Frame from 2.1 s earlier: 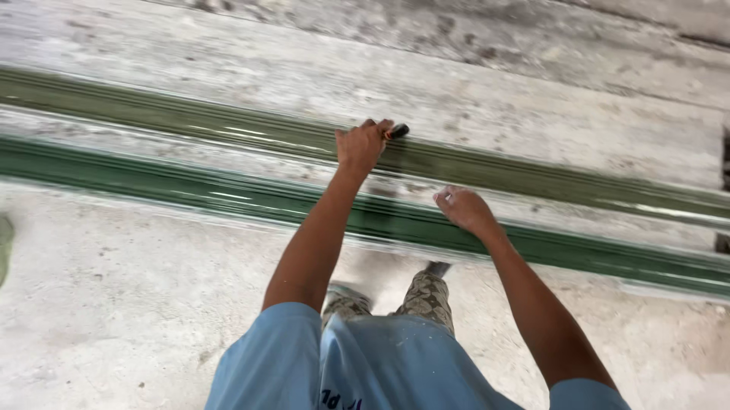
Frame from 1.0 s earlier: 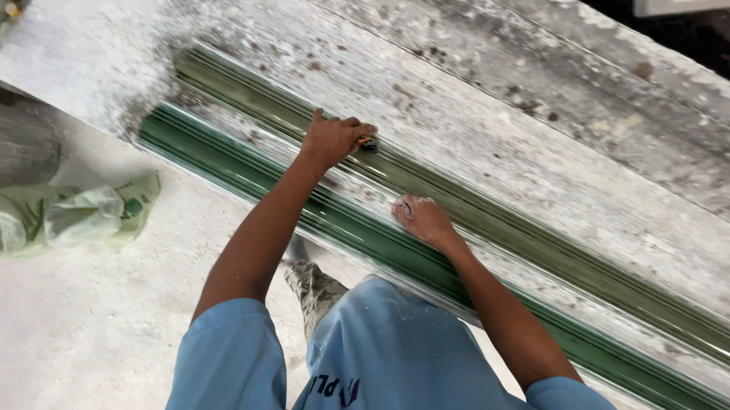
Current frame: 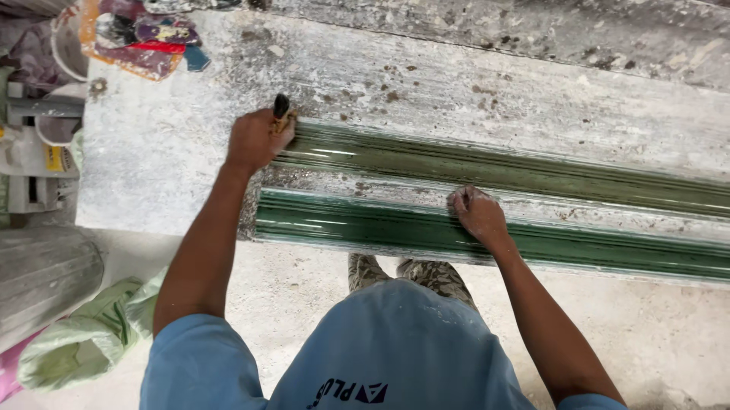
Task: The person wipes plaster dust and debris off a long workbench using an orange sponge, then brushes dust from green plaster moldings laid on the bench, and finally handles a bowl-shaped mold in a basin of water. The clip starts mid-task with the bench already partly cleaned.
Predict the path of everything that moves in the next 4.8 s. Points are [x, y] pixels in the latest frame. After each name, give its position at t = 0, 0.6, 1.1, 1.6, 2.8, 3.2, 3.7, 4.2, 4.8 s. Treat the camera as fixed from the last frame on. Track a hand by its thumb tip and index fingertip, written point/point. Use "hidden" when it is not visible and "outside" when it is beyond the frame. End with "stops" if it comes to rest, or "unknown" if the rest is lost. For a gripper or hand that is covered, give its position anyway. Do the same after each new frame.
wooden paintbrush with black-tipped handle: [282, 120] [476, 133] [648, 159] outside outside outside outside outside [561, 169]
left hand: [295, 127]/[285, 118] [484, 143]/[479, 134] [642, 165]/[629, 154] outside outside outside outside outside [545, 162]/[538, 152]
right hand: [456, 196]/[462, 197] [518, 220]/[518, 217] [660, 254]/[655, 248] outside outside outside outside outside [592, 209]/[585, 202]

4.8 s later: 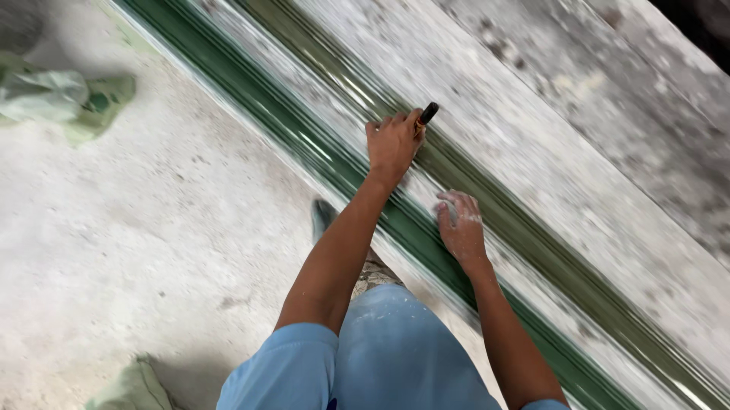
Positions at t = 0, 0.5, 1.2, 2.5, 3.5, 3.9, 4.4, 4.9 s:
wooden paintbrush with black-tipped handle: [421, 126] outside outside outside stops
left hand: [420, 127]/[417, 111] [278, 3]/outside outside outside outside outside outside outside
right hand: [441, 204]/[441, 198] [314, 72]/[315, 67] outside outside outside outside outside outside

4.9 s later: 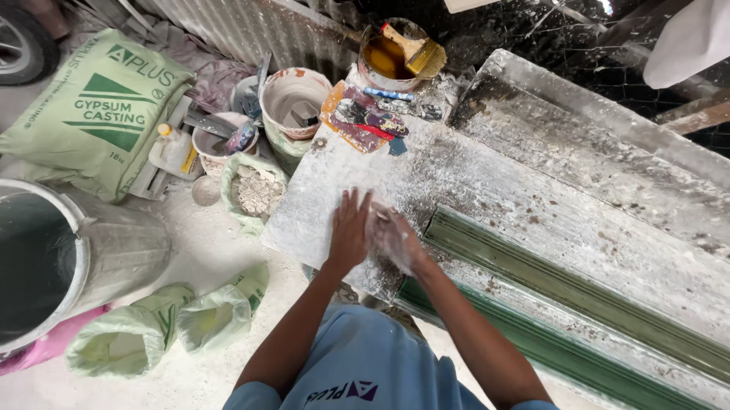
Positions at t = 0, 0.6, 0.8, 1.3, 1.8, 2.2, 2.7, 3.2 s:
white plaster-stained bucket: [297, 102] [297, 102] [297, 102] [296, 102] [275, 102] [249, 96] [345, 161] [346, 167]
small rectangular plaster-coated scoop: [303, 113] [303, 113] [303, 113] [303, 113] [283, 110] [258, 109] [351, 174] [353, 178]
left hand: [372, 218]/[368, 193] [306, 165]/[302, 152] [290, 145]/[281, 139] [287, 110]/[304, 105] [264, 126]/[255, 120] [225, 150]/[223, 143] [304, 198]/[307, 197] [291, 152]/[274, 138]
right hand: [391, 207]/[372, 205] [368, 179]/[366, 177] [345, 184]/[354, 170] [334, 191]/[340, 173] [343, 182]/[337, 168] [315, 151]/[312, 151] [400, 174]/[408, 157] [357, 187]/[363, 167]

